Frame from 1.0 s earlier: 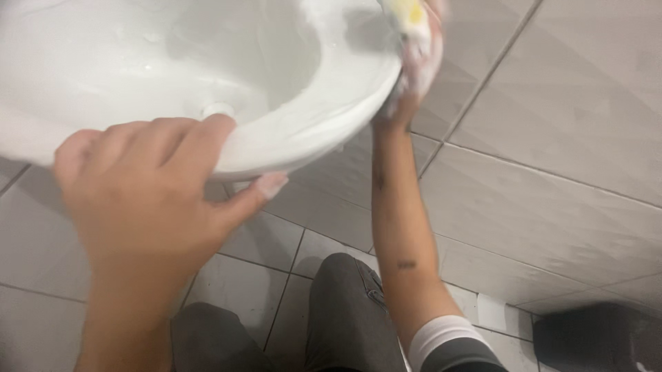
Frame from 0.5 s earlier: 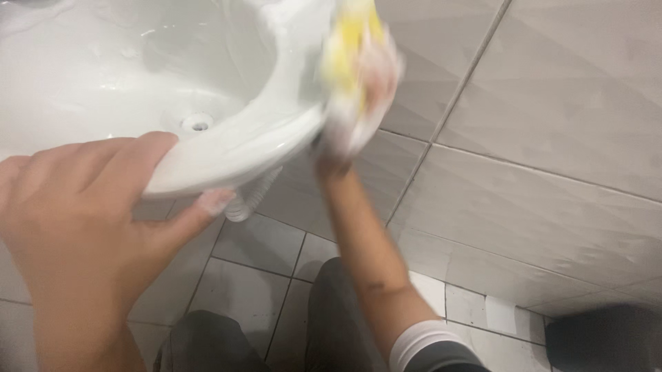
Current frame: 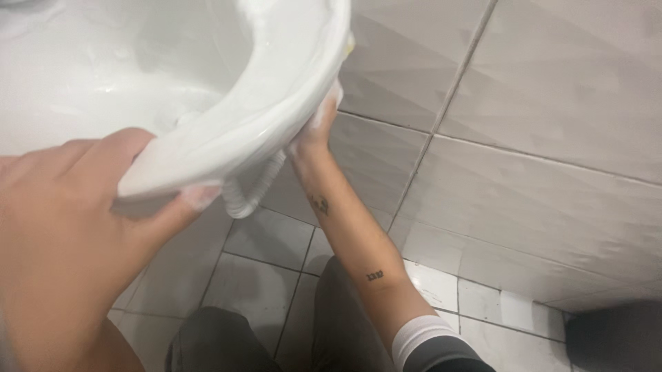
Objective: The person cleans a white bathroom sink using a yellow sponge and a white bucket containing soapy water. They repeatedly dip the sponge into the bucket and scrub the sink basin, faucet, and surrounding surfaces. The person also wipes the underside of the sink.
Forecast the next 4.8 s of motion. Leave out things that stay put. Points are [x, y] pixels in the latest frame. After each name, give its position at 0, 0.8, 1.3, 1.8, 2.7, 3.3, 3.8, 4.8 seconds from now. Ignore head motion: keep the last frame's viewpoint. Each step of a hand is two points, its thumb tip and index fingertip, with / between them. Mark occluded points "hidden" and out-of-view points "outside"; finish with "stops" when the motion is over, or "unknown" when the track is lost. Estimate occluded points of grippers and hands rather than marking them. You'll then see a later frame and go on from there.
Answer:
yellow sponge: [350, 45] [347, 43] [345, 42] [332, 71] [276, 171] [219, 169] [170, 180] [53, 133]
left hand: [209, 187]/[139, 142] [181, 199]/[142, 170] [194, 191]/[133, 155] [206, 178]/[159, 141] [218, 225]/[216, 215] [259, 226]/[236, 210] [247, 182]/[140, 194] [124, 146]/[50, 125]
right hand: [326, 66]/[305, 50] [324, 0]/outside [328, 66]/[335, 41] [246, 142]/[293, 84] [286, 168]/[254, 153] [256, 185]/[216, 169] [313, 111]/[328, 80] [348, 85]/[360, 70]

